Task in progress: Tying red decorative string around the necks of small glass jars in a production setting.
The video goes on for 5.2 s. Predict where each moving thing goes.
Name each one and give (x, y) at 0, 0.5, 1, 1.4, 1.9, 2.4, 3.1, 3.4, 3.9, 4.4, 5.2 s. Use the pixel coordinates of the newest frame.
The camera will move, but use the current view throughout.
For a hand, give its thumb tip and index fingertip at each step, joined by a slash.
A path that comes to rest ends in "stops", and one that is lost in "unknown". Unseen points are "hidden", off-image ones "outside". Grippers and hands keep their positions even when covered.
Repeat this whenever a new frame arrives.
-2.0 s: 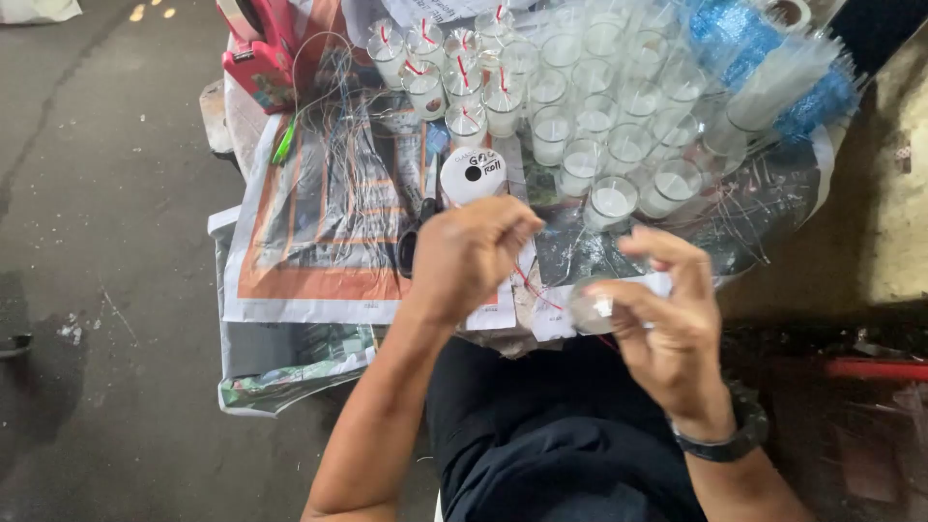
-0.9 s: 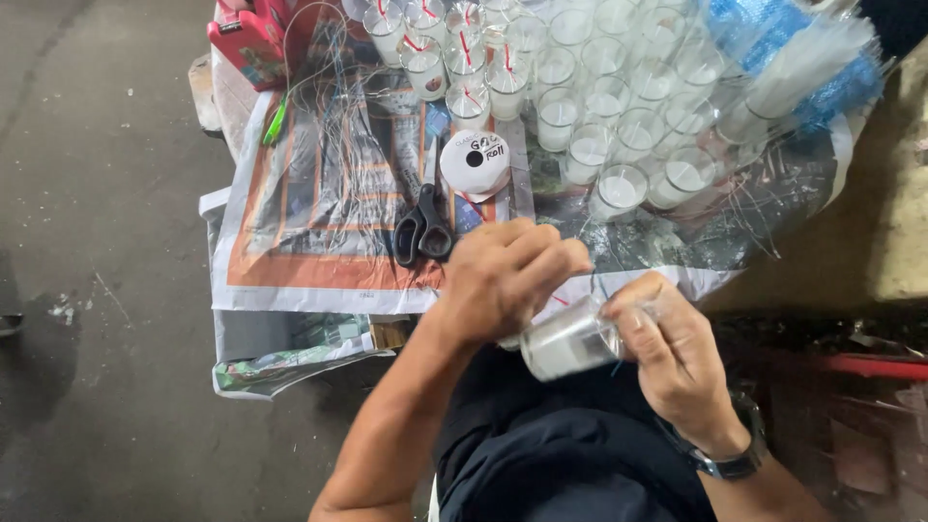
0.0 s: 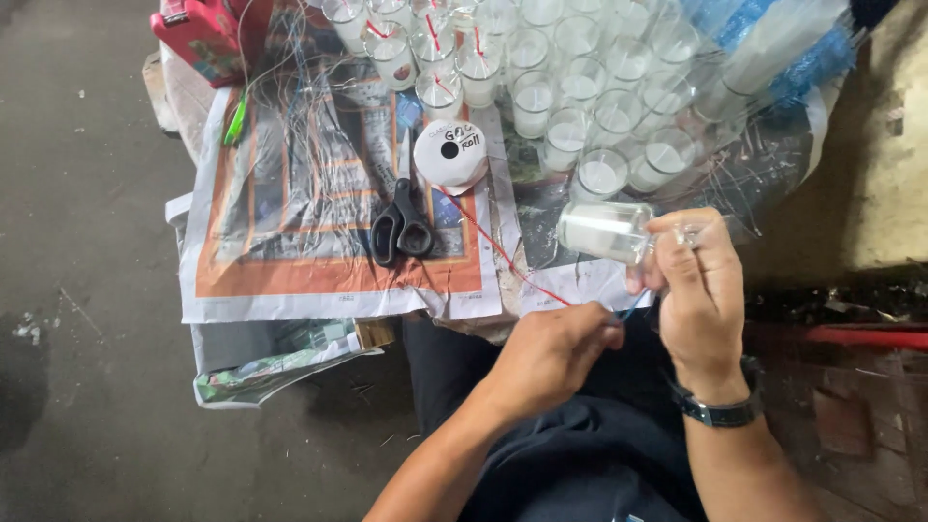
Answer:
glass candle jar in clear wrap: (605, 232) (580, 256) (570, 262) (556, 268) (555, 268) (565, 272) stops
thin blue string: (634, 304) (548, 324) (561, 270) (552, 274) (515, 253) (576, 269) (559, 337) (560, 269) (570, 252) (564, 257) (565, 289)
left hand: (620, 332)/(617, 337) (541, 283)/(561, 317) (556, 313)/(552, 333) (524, 308)/(543, 339) (481, 251)/(477, 209) (566, 284)/(573, 280) (567, 264)/(567, 264) (569, 251)/(563, 239) (570, 257)/(564, 264) (568, 265)/(561, 270) (556, 249)/(530, 260)
right hand: (671, 231)/(650, 227) (595, 236)/(599, 245) (583, 241)/(588, 251) (567, 270)/(553, 264) (560, 249)/(557, 255) (576, 254)/(565, 259) (569, 257)/(567, 261) (581, 254)/(574, 261) (581, 255)/(577, 260) (579, 266)/(576, 269) (596, 339)/(573, 342)

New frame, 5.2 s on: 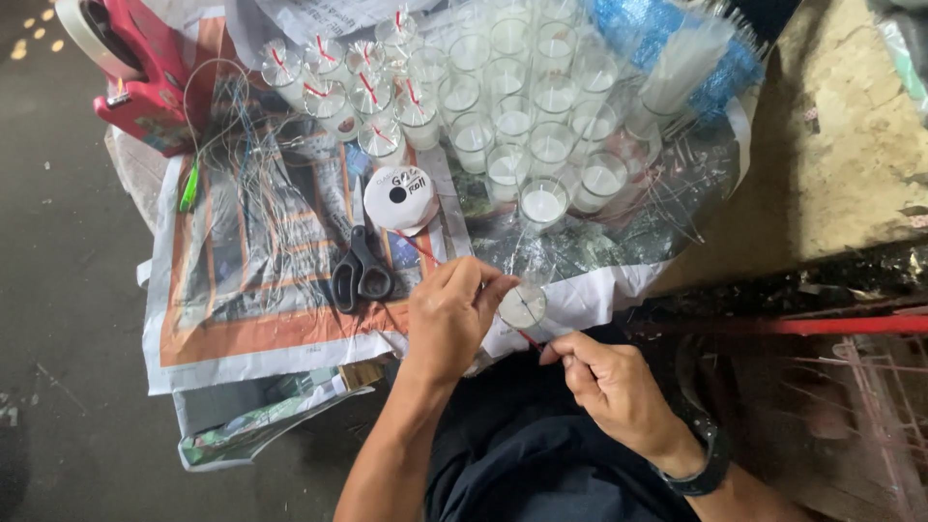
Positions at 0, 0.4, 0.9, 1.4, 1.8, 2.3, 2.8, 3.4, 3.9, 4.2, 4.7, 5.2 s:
black-handled scissors: (358, 258) (358, 258) (358, 258) (358, 258) (358, 258) (358, 258) (358, 258) (358, 258) (369, 253) (310, 286) (406, 345) (438, 323)
thin blue string: (531, 313) (537, 349) (528, 329) (558, 372) (519, 273) (540, 287) (546, 268) (583, 326) (562, 320) (562, 309) (551, 308) (568, 298)
left hand: (515, 276)/(492, 290) (478, 267)/(444, 222) (517, 270)/(516, 267) (537, 320)/(543, 316) (533, 274)/(522, 256) (529, 283)/(528, 294) (527, 287)/(517, 285) (447, 242)/(431, 251) (342, 271)/(347, 257) (332, 321)/(330, 279) (442, 390)/(419, 334) (413, 336)/(427, 294)
right hand: (567, 359)/(546, 364) (589, 354)/(571, 314) (531, 324)/(517, 325) (526, 285)/(520, 288) (544, 281)/(536, 286) (564, 273)/(549, 279) (547, 292)/(547, 292) (592, 331)/(595, 335) (573, 326)/(575, 324) (544, 309)/(554, 309) (506, 292)/(509, 293) (546, 296)/(553, 284)

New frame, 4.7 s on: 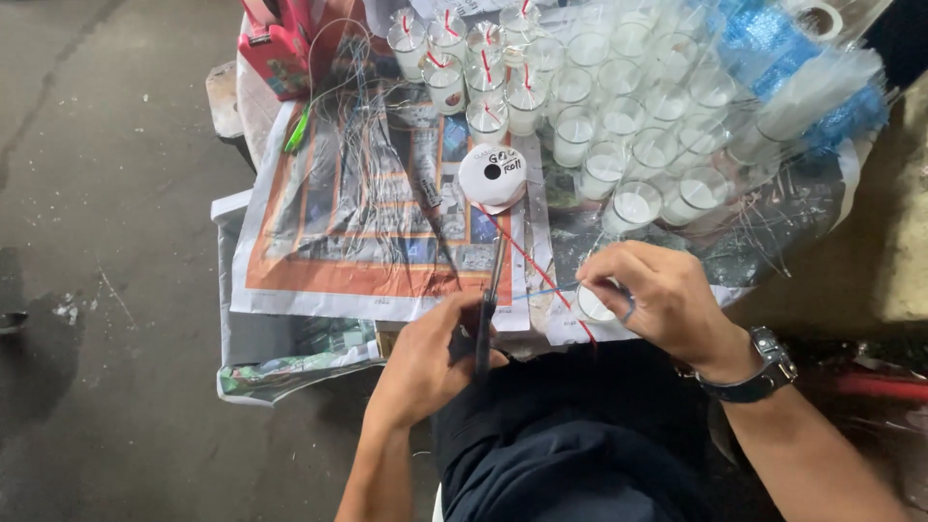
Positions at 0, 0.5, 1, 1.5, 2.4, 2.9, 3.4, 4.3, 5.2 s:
black-handled scissors: (487, 307) (522, 294) (523, 289) (449, 286) (464, 287) stops
thin red ribbon: (539, 271) (539, 271) (539, 271) (539, 271) (520, 260) (590, 253) (605, 264) (563, 286) (596, 284)
thin blue string: (626, 304) (649, 297) (704, 343) hidden hidden hidden hidden hidden hidden
left hand: (507, 360)/(492, 305) (484, 306)/(507, 268) (482, 302)/(498, 269) (404, 314)/(415, 287) (584, 297)/(588, 298) (563, 251)/(575, 251) (570, 265)/(579, 259) (561, 291)/(556, 279) (598, 296)/(596, 295)
right hand: (586, 280)/(588, 282) (628, 291)/(637, 280) (736, 369)/(753, 367) (580, 354)/(597, 342) (639, 332)/(659, 296) (626, 306)/(608, 249) (622, 274)/(615, 265) (618, 293)/(619, 295) (599, 290)/(596, 277)

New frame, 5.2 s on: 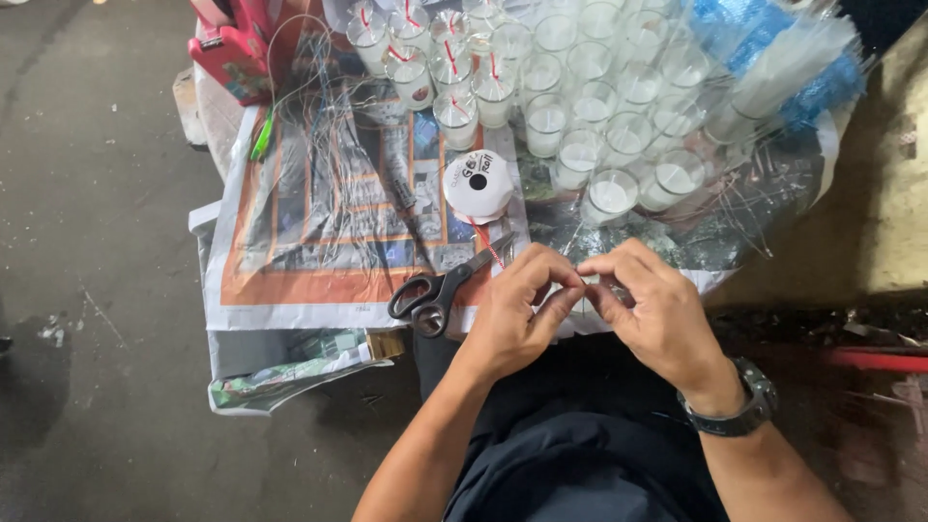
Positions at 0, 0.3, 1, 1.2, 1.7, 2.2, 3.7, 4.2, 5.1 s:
glass candle jar in clear wrap: (583, 297) (583, 297) (583, 297) (583, 297) (583, 297) (583, 297) (560, 281) (570, 274) (570, 274)
black-handled scissors: (444, 289) (444, 289) (444, 289) (444, 289) (444, 289) (444, 289) (444, 289) (464, 272) (570, 389)
thin red ribbon: (577, 278) (579, 279) (572, 276) (573, 276) (587, 283) (587, 286) (574, 303) (542, 291) (542, 291)
left hand: (582, 290)/(579, 288) (575, 270)/(570, 257) (580, 272)/(569, 262) (579, 272)/(563, 251) (582, 280)/(578, 282) (583, 283)/(577, 286) (584, 348)/(564, 350) (442, 301)/(452, 271) (568, 447)/(577, 387)
right hand: (583, 283)/(580, 269) (594, 273)/(589, 275) (589, 283)/(584, 281) (591, 279)/(585, 280) (597, 276)/(593, 276) (595, 286)/(595, 284) (575, 264)/(585, 263) (568, 304)/(609, 222) (602, 285)/(602, 278)

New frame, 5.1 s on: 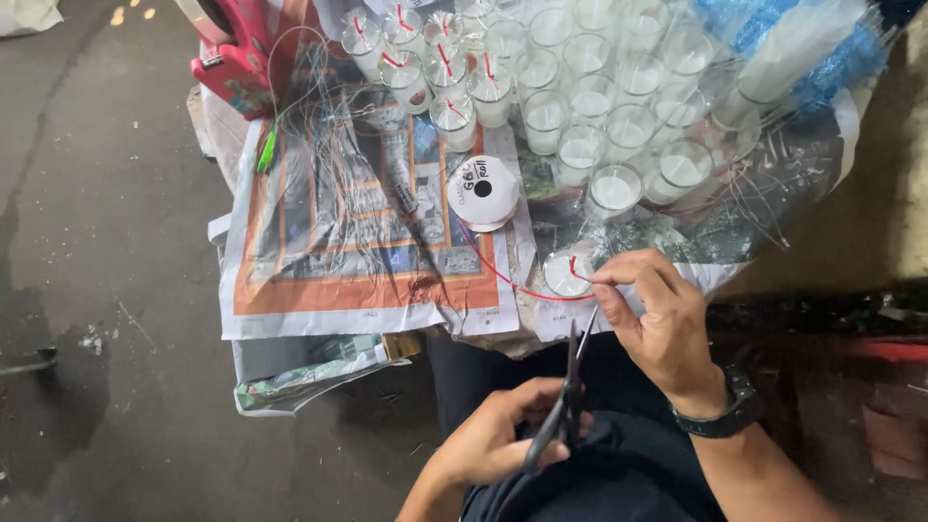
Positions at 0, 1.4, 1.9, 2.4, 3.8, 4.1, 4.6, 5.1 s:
glass candle jar in clear wrap: (568, 273) (570, 271) (576, 271) (548, 264) (419, 115) stops
glass candle jar in clear wrap: (613, 191) (613, 191) (613, 191) (613, 191) (608, 193) (603, 192) (578, 248) (582, 256)
black-handled scissors: (568, 394) (509, 267) (508, 273) (475, 285) (475, 280) (475, 294) stops
left hand: (569, 453)/(579, 391) (484, 278)/(499, 241) (462, 298)/(482, 280) (459, 316)/(456, 297) (507, 311)/(484, 298) (351, 281)/(344, 279) (316, 236)/(320, 234) (302, 181)/(306, 180)
right hand: (597, 288)/(599, 280) (579, 233)/(577, 229) (632, 303)/(618, 282) (538, 295)/(538, 224) (629, 184)/(635, 191) (623, 190)/(633, 195) (600, 260)/(605, 257) (618, 293)/(622, 249)

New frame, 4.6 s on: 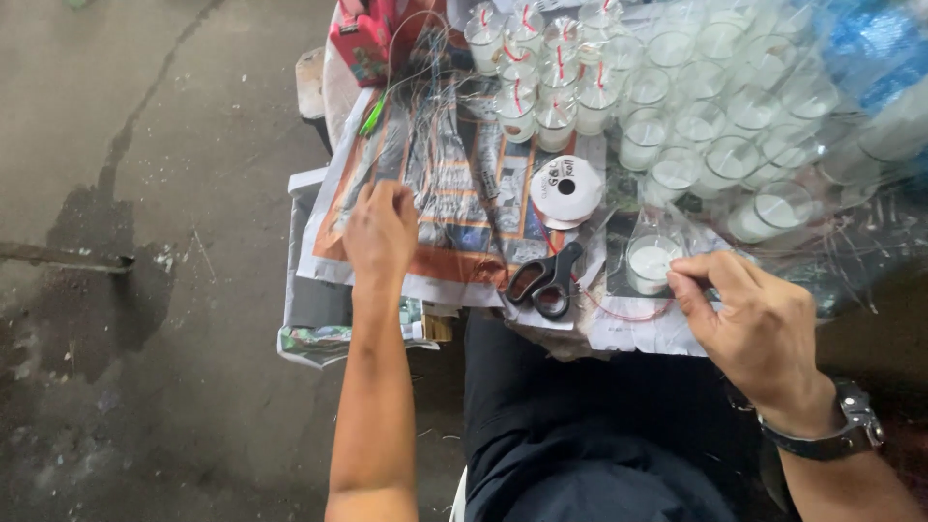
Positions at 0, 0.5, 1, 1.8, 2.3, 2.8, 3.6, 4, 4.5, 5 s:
glass candle jar in clear wrap: (651, 262) (653, 272) (653, 272) (653, 272) (656, 285) (661, 282) stops
thin blue string: hidden hidden (285, 111) (477, 200) (586, 250) (587, 253) (597, 271) (601, 269) (608, 254) (586, 275)
left hand: (405, 199)/(408, 198) (401, 149)/(403, 149) (298, 135)/(297, 152) (621, 275)/(627, 223) (663, 282)/(662, 252) (663, 267)/(657, 266) (673, 266)/(674, 266) (654, 266)/(675, 259) (654, 265)/(675, 260) (659, 267)/(667, 262)
right hand: (676, 274)/(682, 272) (688, 308)/(703, 266) (694, 305)/(721, 248) (661, 290)/(682, 234) (671, 265)/(674, 256) (692, 279)/(688, 247) (697, 256)/(684, 246) (695, 254)/(684, 244) (689, 268)/(678, 250) (684, 267)/(679, 257)

